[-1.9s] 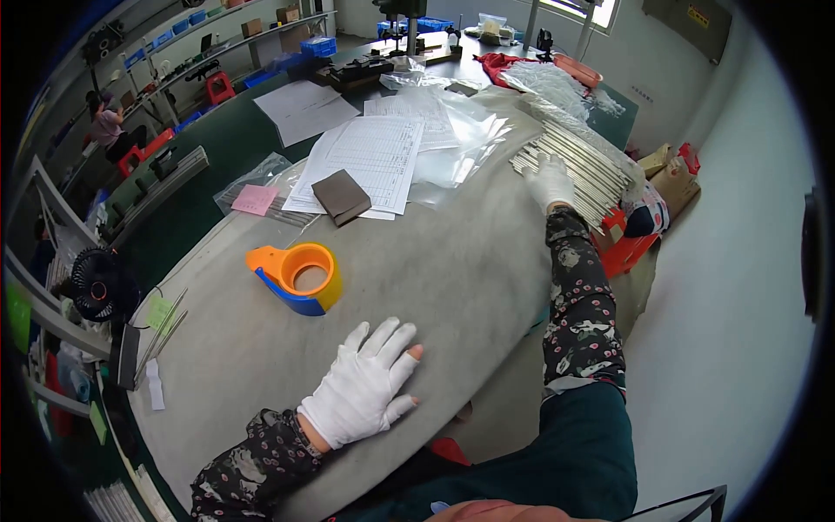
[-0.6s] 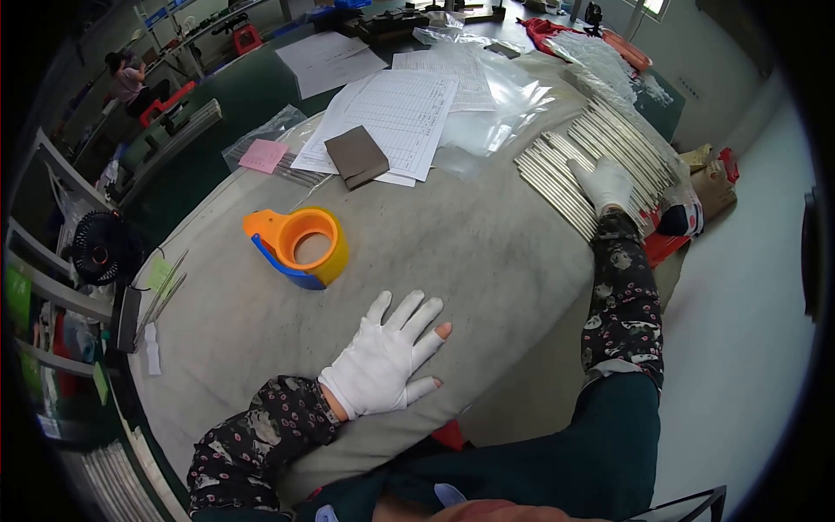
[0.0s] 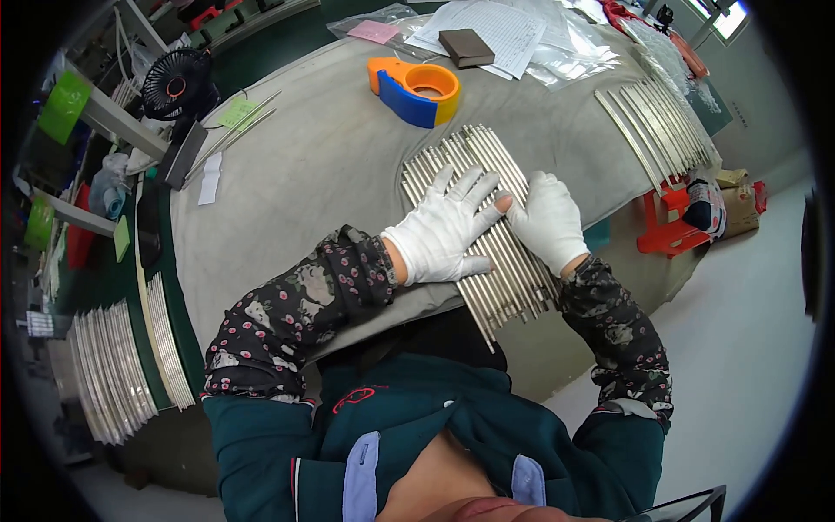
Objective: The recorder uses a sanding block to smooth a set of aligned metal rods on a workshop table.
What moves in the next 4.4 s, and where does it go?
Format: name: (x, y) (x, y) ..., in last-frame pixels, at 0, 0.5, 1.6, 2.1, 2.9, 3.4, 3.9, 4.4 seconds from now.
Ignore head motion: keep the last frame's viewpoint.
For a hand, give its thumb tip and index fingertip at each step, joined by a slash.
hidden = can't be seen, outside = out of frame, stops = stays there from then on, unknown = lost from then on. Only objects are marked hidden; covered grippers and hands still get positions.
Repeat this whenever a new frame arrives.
orange and blue tape dispenser: (416, 91) (416, 91) (414, 90) (438, 75) stops
large batch of metal rods: (480, 235) (359, 278) (409, 251) (424, 243) (470, 261) (455, 238) (447, 239) (468, 241)
small bunch of metal rods: (635, 137) (635, 137) (635, 137) (635, 137) (635, 137) (622, 134) (588, 124) (542, 209)
left hand: (483, 267)/(506, 200) (399, 317)/(418, 242) (513, 266)/(531, 211) (525, 260)/(530, 202) (455, 170)/(469, 132) (479, 211)/(495, 168) (483, 218)/(493, 174) (499, 195)/(513, 157)
right hand: (504, 198)/(532, 192) (425, 251)/(441, 214) (453, 119)/(446, 92) (488, 95)/(483, 72) (568, 282)/(581, 242) (615, 184)/(634, 167) (590, 141)/(607, 147) (556, 225)/(552, 205)

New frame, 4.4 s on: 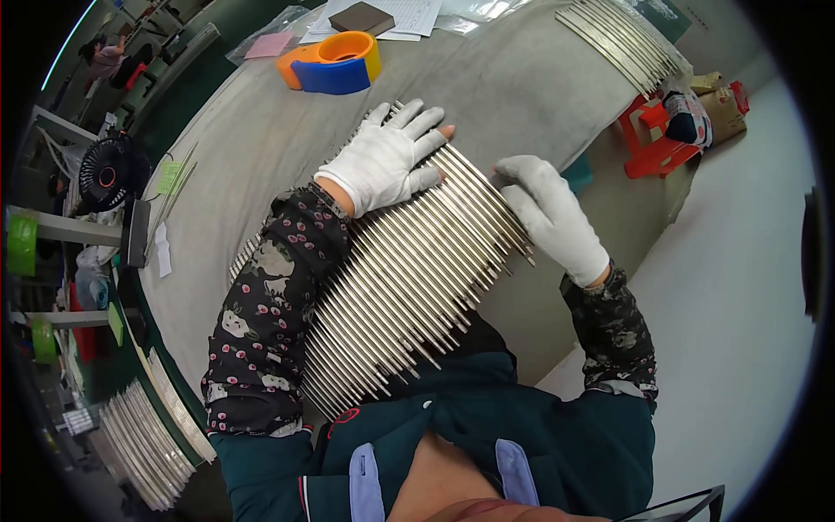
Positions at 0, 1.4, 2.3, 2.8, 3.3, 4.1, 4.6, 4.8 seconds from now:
single metal rod: hidden hidden hidden hidden hidden (428, 270) (439, 259) (440, 257)
left hand: (438, 177)/(445, 128) (443, 170)/(452, 123) (438, 178)/(442, 127) (444, 167)/(453, 120) (464, 149)/(466, 108) (437, 192)/(447, 139) (452, 171)/(464, 122) (453, 168)/(464, 118)
right hand: (508, 194)/(498, 172) (575, 234)/(564, 202) (546, 229)/(530, 214) (546, 228)/(530, 209) (567, 242)/(553, 241) (545, 258)/(528, 273) (521, 284)/(511, 300) (497, 316)/(496, 322)

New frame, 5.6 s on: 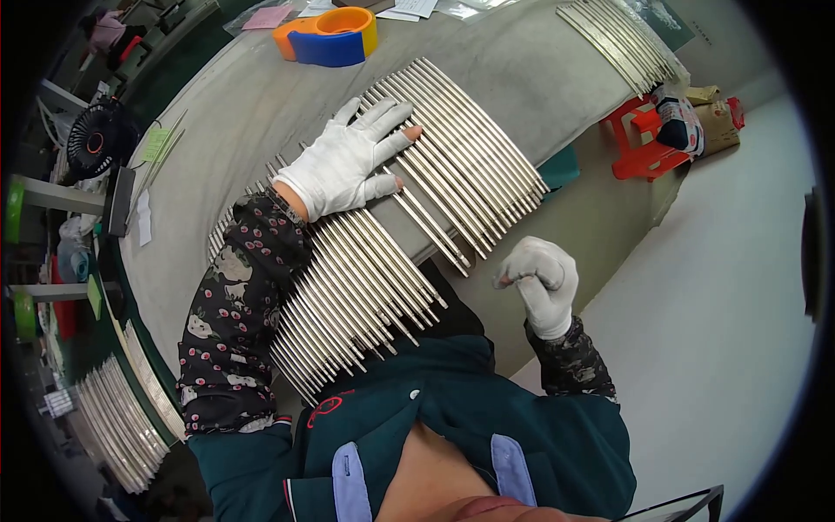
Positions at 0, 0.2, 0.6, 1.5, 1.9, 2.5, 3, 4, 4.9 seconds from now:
brown sanding block: (364, 3) (364, 3) (364, 3) outside (453, 4) (499, 32) (541, 90) (554, 200) (518, 216)
large batch of metal rods: (376, 224) (368, 218) (366, 227) (380, 202) (379, 224) (376, 225) (378, 226) (374, 226) (371, 228)
single metal rod: (420, 224) (418, 220) (421, 203) (436, 206) (442, 207) (421, 221) stops
left hand: (401, 184)/(419, 126) (401, 186)/(421, 129) (421, 193)/(425, 140) (451, 164)/(456, 118) (432, 181)/(434, 129) (400, 185)/(419, 130) (400, 188)/(412, 129) (414, 188)/(424, 132) (419, 192)/(426, 133)
right hand: (513, 278)/(512, 282) (549, 180)/(543, 193) (418, 11)/outside outside outside (505, 48)/(514, 16) (540, 111)/(554, 76) (540, 224)/(560, 173) (517, 247)/(520, 198)

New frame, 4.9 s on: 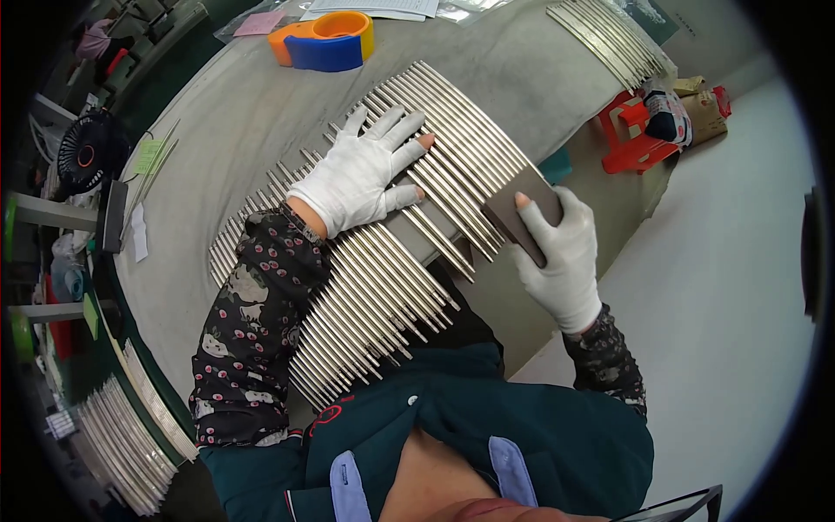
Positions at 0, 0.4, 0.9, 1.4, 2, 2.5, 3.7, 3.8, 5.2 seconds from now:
brown sanding block: (523, 214) (545, 240) (519, 221) (521, 216) (559, 268) (516, 268) (497, 208) (495, 208) (564, 235)
left hand: (423, 194)/(427, 135) (422, 199)/(429, 135) (421, 199)/(426, 134) (429, 195)/(430, 128) (427, 199)/(431, 127) (385, 142)/(375, 90) (418, 239)/(434, 163) (418, 238)/(434, 162) (419, 213)/(431, 160)
right hand: (522, 245)/(525, 196) (532, 268)/(545, 223) (516, 254)/(519, 205) (515, 248)/(524, 199) (551, 291)/(558, 249) (510, 299)/(517, 258) (502, 250)/(501, 199) (498, 245)/(496, 193) (554, 265)/(570, 219)

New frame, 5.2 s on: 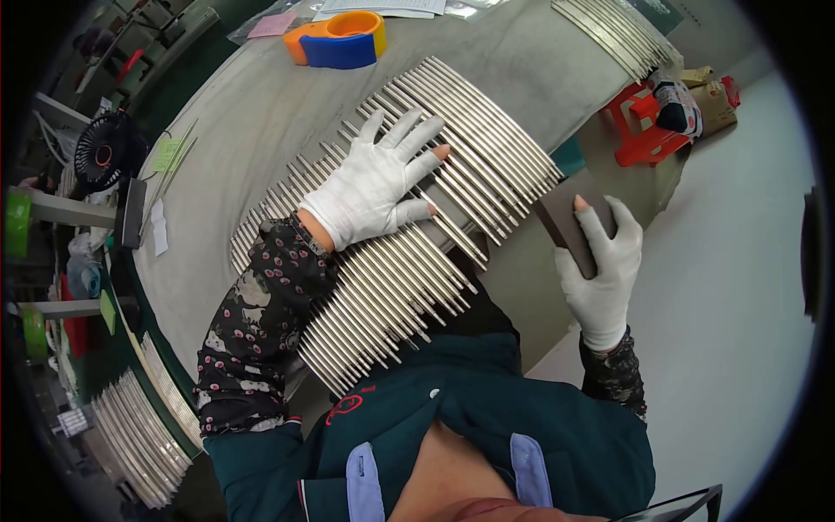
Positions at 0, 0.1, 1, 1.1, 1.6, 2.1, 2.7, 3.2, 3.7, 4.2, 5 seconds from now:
brown sanding block: (574, 219) (581, 224) (579, 228) (579, 218) (555, 179) (552, 170) (502, 226) (504, 231) (504, 238) (500, 235) (593, 220)
single metal rod: (433, 217) (432, 211) (445, 181) (445, 182) (449, 177) (448, 175) (448, 177) (448, 178) (448, 178) (446, 180) hidden
left hand: (432, 202)/(442, 150) (439, 188)/(444, 155) (455, 198)/(450, 183) (456, 198)/(451, 185) (464, 196)/(458, 186) (464, 194)/(457, 185) (462, 192)/(457, 184) (463, 192)/(456, 185) (462, 188)/(455, 183) (461, 190)/(451, 185) (459, 165)/(478, 134)
right hand: (566, 250)/(579, 202) (572, 253)/(587, 205) (569, 256)/(587, 210) (571, 247)/(586, 202) (546, 207)/(553, 162) (548, 196)/(550, 146) (506, 262)/(498, 216) (518, 260)/(513, 209) (507, 278)/(498, 232) (510, 262)/(505, 213) (585, 245)/(603, 208)

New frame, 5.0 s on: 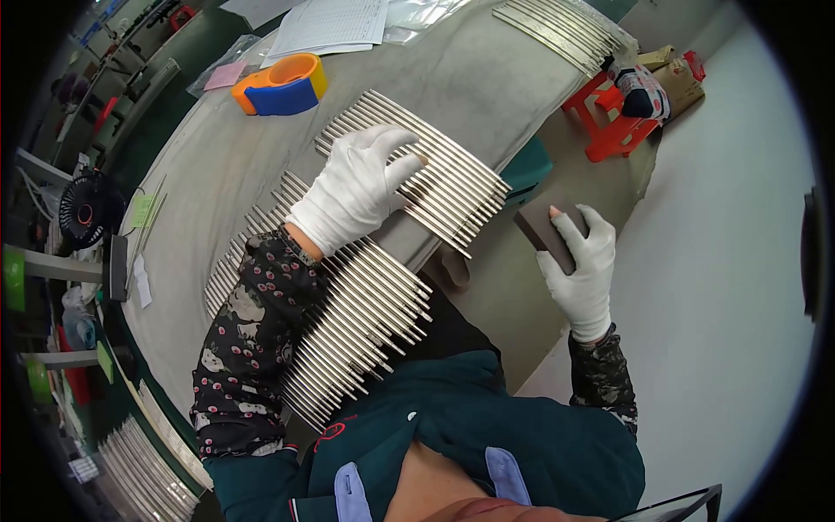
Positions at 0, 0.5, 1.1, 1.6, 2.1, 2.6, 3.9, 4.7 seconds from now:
brown sanding block: (551, 227) (528, 228) (469, 171) (529, 230) (449, 294) (560, 200) (476, 302) (449, 282)
large batch of metal rods: (360, 258) (358, 269) (349, 274) (350, 281) (344, 274) (350, 269) (369, 252) (368, 256)
left hand: (406, 194)/(420, 160) (420, 178)/(426, 131) (419, 197)/(416, 139) (419, 192)/(418, 138) (416, 177)/(411, 131) (422, 173)/(412, 128) (325, 183)/(314, 136) (396, 232)/(395, 168)
right hand: (547, 253)/(559, 214) (526, 261)/(528, 216) (480, 209)/(474, 166) (532, 261)/(528, 218) (463, 330)/(441, 290) (549, 224)/(561, 183) (477, 334)/(472, 294) (454, 323)/(445, 272)

